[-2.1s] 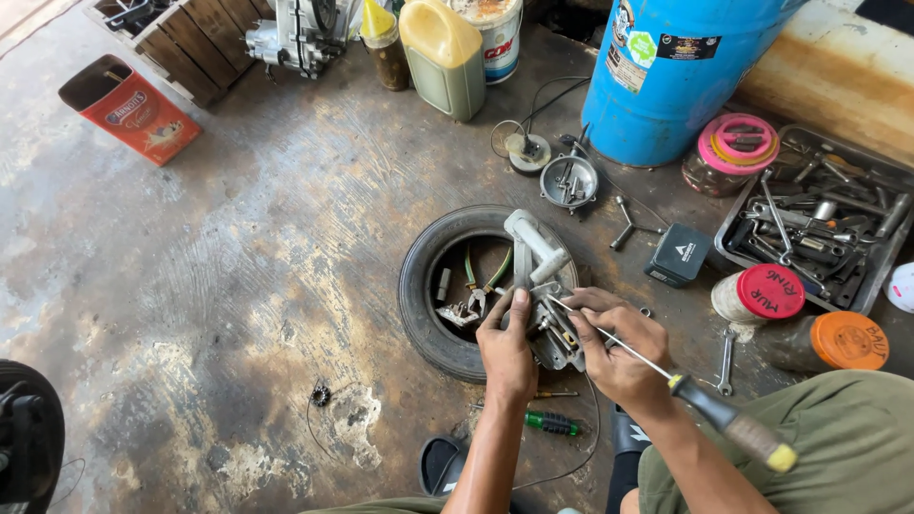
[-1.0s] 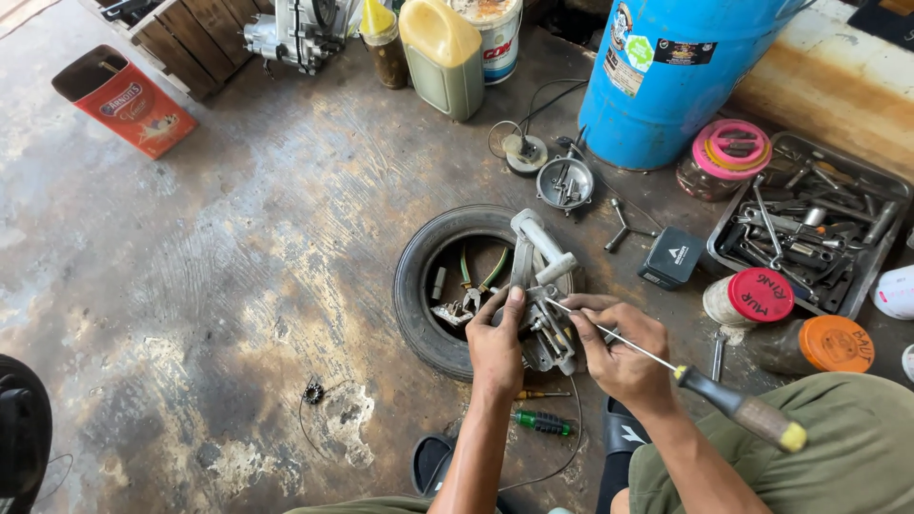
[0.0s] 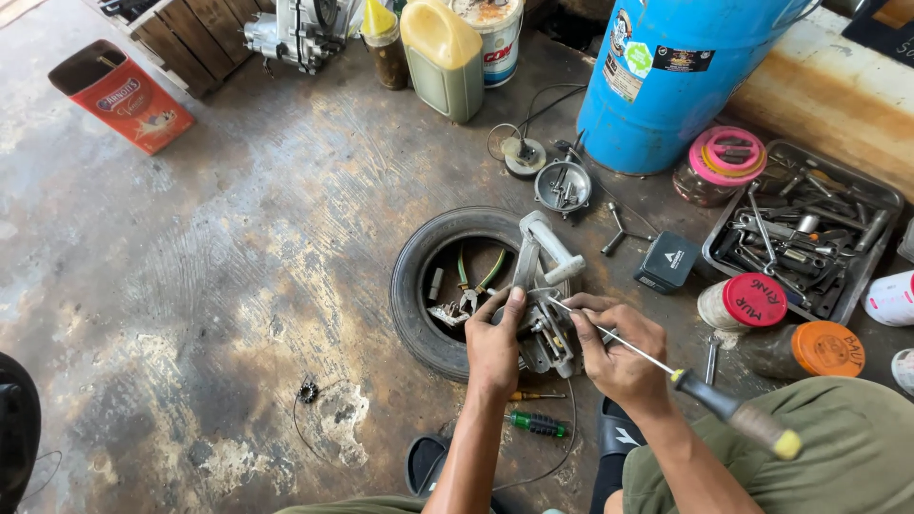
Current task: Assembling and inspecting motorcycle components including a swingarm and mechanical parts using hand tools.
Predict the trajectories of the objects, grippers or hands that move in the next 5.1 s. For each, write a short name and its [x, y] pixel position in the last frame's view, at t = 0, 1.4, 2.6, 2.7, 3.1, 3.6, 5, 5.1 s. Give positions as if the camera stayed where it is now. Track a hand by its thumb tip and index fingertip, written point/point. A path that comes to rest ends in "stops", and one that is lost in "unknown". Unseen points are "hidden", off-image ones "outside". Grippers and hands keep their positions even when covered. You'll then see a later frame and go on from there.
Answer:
long screwdriver with black and yellow handle: [678, 377] [721, 379] [679, 369] [678, 370] [678, 375] [684, 353] [694, 377] [693, 378]
grey aluminium pedal and bracket assembly with cable: [543, 294] [541, 307] [559, 314] stops
left hand: [524, 288]/[517, 287] [505, 297]/[529, 298] [537, 303]/[540, 299] stops
right hand: [570, 310]/[584, 328] [611, 319]/[624, 318] [582, 308]/[595, 329] [569, 309]/[582, 330] [574, 312]/[590, 334] [573, 306]/[588, 323] [593, 322]/[594, 312] [591, 322]/[595, 315]

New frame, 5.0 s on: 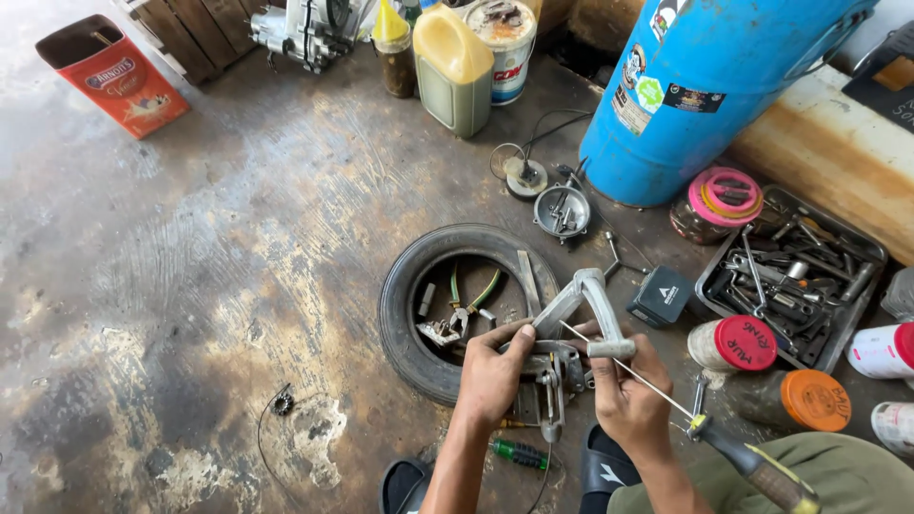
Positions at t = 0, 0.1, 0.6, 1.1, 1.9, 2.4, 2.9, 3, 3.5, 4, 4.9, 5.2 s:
long screwdriver with black and yellow handle: [693, 420] [693, 422] [675, 416] [674, 401] [669, 417] [669, 399] [674, 398] [670, 406] [666, 412] [654, 394] [682, 389] [684, 390]
grey aluminium pedal and bracket assembly with cable: [557, 343] [557, 343] [549, 344] [544, 341] [542, 340] [537, 338] [534, 339] [535, 338] [539, 341] [540, 338] [553, 344] [552, 344]
left hand: [527, 333]/[531, 328] [528, 332]/[530, 328] [529, 332]/[529, 328] [522, 327]/[520, 327] [520, 325]/[519, 325] [518, 326]/[516, 327] [515, 327]/[513, 328] [515, 326]/[513, 327] [521, 326]/[520, 327] [512, 322]/[521, 324] [516, 341]/[533, 324] [517, 342]/[528, 329]
right hand: [591, 355]/[593, 344] [590, 354]/[595, 348] [575, 348]/[586, 362] [572, 347]/[582, 361] [576, 346]/[589, 365] [575, 339]/[587, 357] [582, 331]/[590, 352] [585, 331]/[594, 354] [580, 334]/[590, 355] [556, 335]/[566, 348] [575, 355]/[571, 355] [569, 354]/[572, 358]

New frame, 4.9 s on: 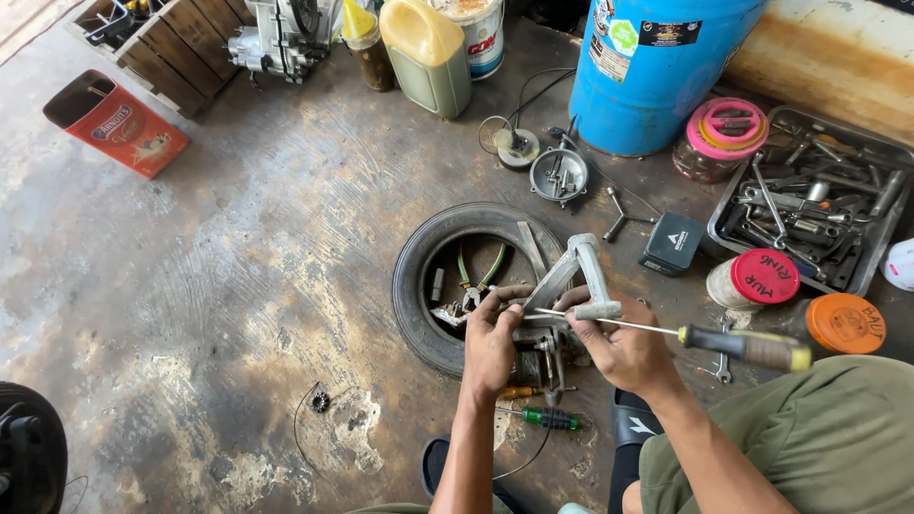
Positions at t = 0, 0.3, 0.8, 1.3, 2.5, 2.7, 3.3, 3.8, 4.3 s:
long screwdriver with black and yellow handle: [680, 333] [681, 333] [688, 330] [693, 333] [674, 339] [685, 333] [675, 343] [683, 346] [711, 339]
left hand: [516, 311]/[532, 293] [518, 312]/[528, 299] [517, 318]/[530, 303] [520, 327]/[532, 305] [533, 333]/[538, 304] stops
right hand: [571, 315]/[567, 316] [564, 316]/[568, 319] [575, 312]/[568, 312] [577, 314]/[581, 317] [559, 329]/[568, 330] [566, 327]/[573, 323] [565, 341]/[568, 327] [564, 342]/[570, 328] [588, 334]/[583, 328]

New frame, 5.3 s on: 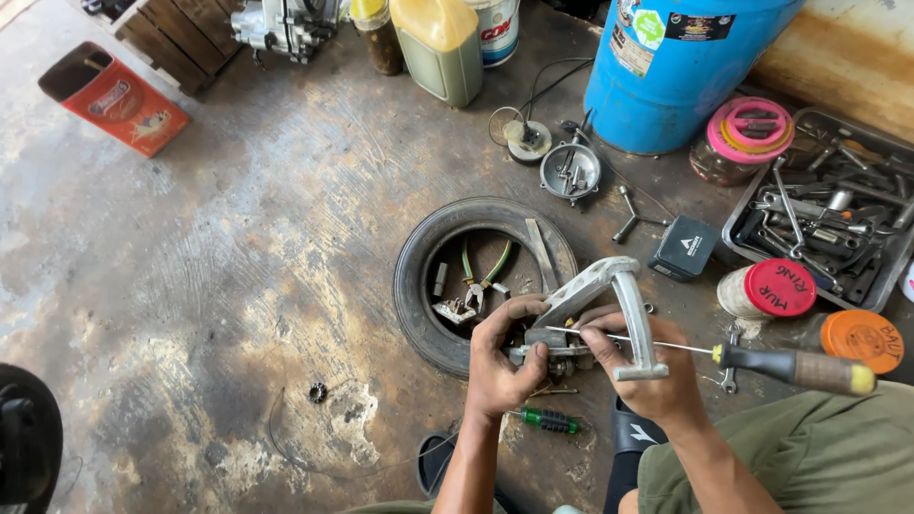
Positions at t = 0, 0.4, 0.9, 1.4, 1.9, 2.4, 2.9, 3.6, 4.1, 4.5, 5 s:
long screwdriver with black and yellow handle: [714, 353] [692, 375] [686, 375] [703, 370] [719, 384] [701, 380] [701, 384] [700, 371] [702, 358] [696, 370] [696, 367]
left hand: [547, 350]/[546, 311] [543, 351]/[542, 312] [542, 353]/[539, 311] [538, 352]/[537, 313] [533, 351]/[534, 314] [543, 344]/[541, 305] [545, 334]/[544, 305] stops
right hand: [584, 339]/[591, 332] [568, 354]/[571, 341] [562, 353]/[564, 340] [573, 346]/[581, 333] [585, 343]/[587, 333] [580, 336]/[576, 328] [595, 318]/[594, 303] [601, 298]/[588, 300] [600, 295]/[586, 299] [599, 294]/[575, 317] [595, 298]/[580, 311]

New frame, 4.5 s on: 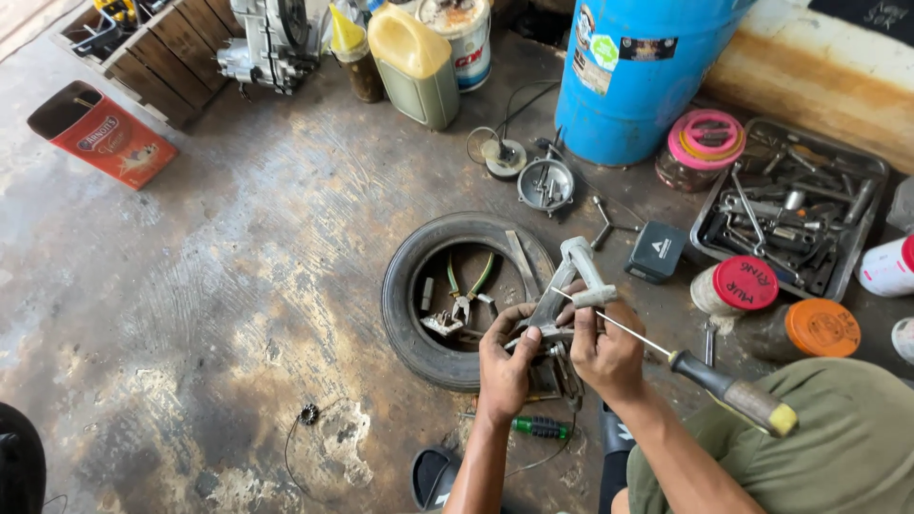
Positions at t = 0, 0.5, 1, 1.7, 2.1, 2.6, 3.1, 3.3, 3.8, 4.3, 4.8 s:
long screwdriver with black and yellow handle: [671, 357] [671, 355] [717, 335] [608, 397] [593, 419] [595, 418] [604, 410] [603, 410] [607, 411] [614, 390] [632, 306]
grey aluminium pedal and bracket assembly with cable: [553, 314] [550, 316] [531, 306] [506, 294] [495, 292] [490, 294] stops
left hand: [534, 332]/[536, 313] [532, 331]/[534, 314] [493, 304]/[499, 301] [467, 297]/[471, 279] [458, 296]/[461, 278] [458, 299]/[459, 280] [456, 293]/[463, 282] [454, 294]/[462, 288] [457, 294]/[463, 284] [506, 323]/[456, 278] [480, 323]/[466, 280]
right hand: [579, 292]/[558, 315] [576, 297]/[563, 310] [617, 289]/[602, 294] [555, 328]/[551, 323] [525, 374]/[542, 356] [541, 352]/[548, 348] [550, 342]/[557, 335] [550, 341]/[556, 332] [556, 340]/[562, 335] [567, 327]/[567, 319] [589, 294]/[600, 307]

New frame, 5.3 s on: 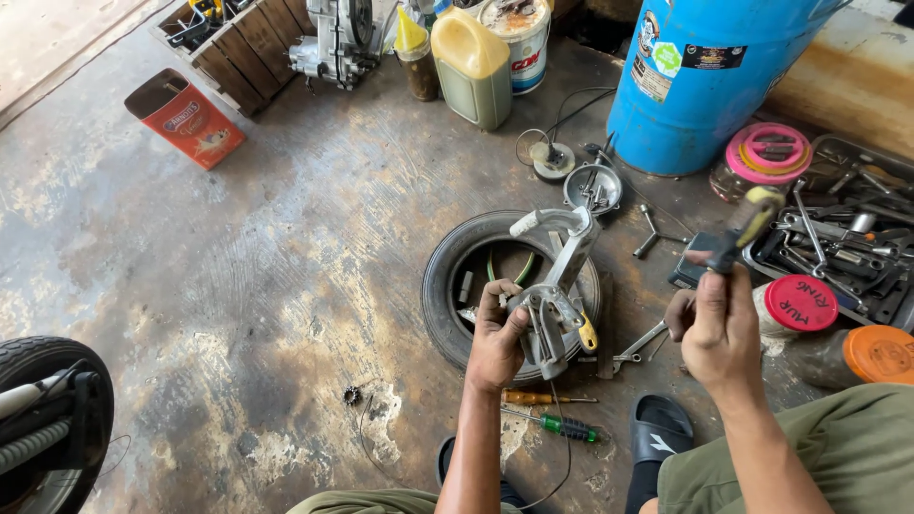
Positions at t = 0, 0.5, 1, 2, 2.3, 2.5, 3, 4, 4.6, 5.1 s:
long screwdriver with black and yellow handle: [714, 268] [753, 281] [742, 261] [691, 253] [708, 247] [694, 252] [690, 248] [691, 253] [672, 258] [725, 269]
left hand: [524, 313]/[515, 292] [525, 313]/[514, 297] [529, 309]/[525, 299] [535, 312]/[535, 299] [540, 312]/[541, 303] [539, 311]/[539, 301] [543, 311]/[543, 302] [549, 302]/[545, 292] [535, 298]/[532, 290] [533, 307]/[529, 290]
right hand: [712, 275]/[688, 258] [774, 293]/[734, 250] [771, 259]/[737, 236] [713, 256]/[686, 229] [733, 248]/[707, 223] [718, 253]/[692, 229] [709, 250]/[696, 210] [723, 237]/[702, 243] [696, 247]/[717, 227] [723, 253]/[741, 236]

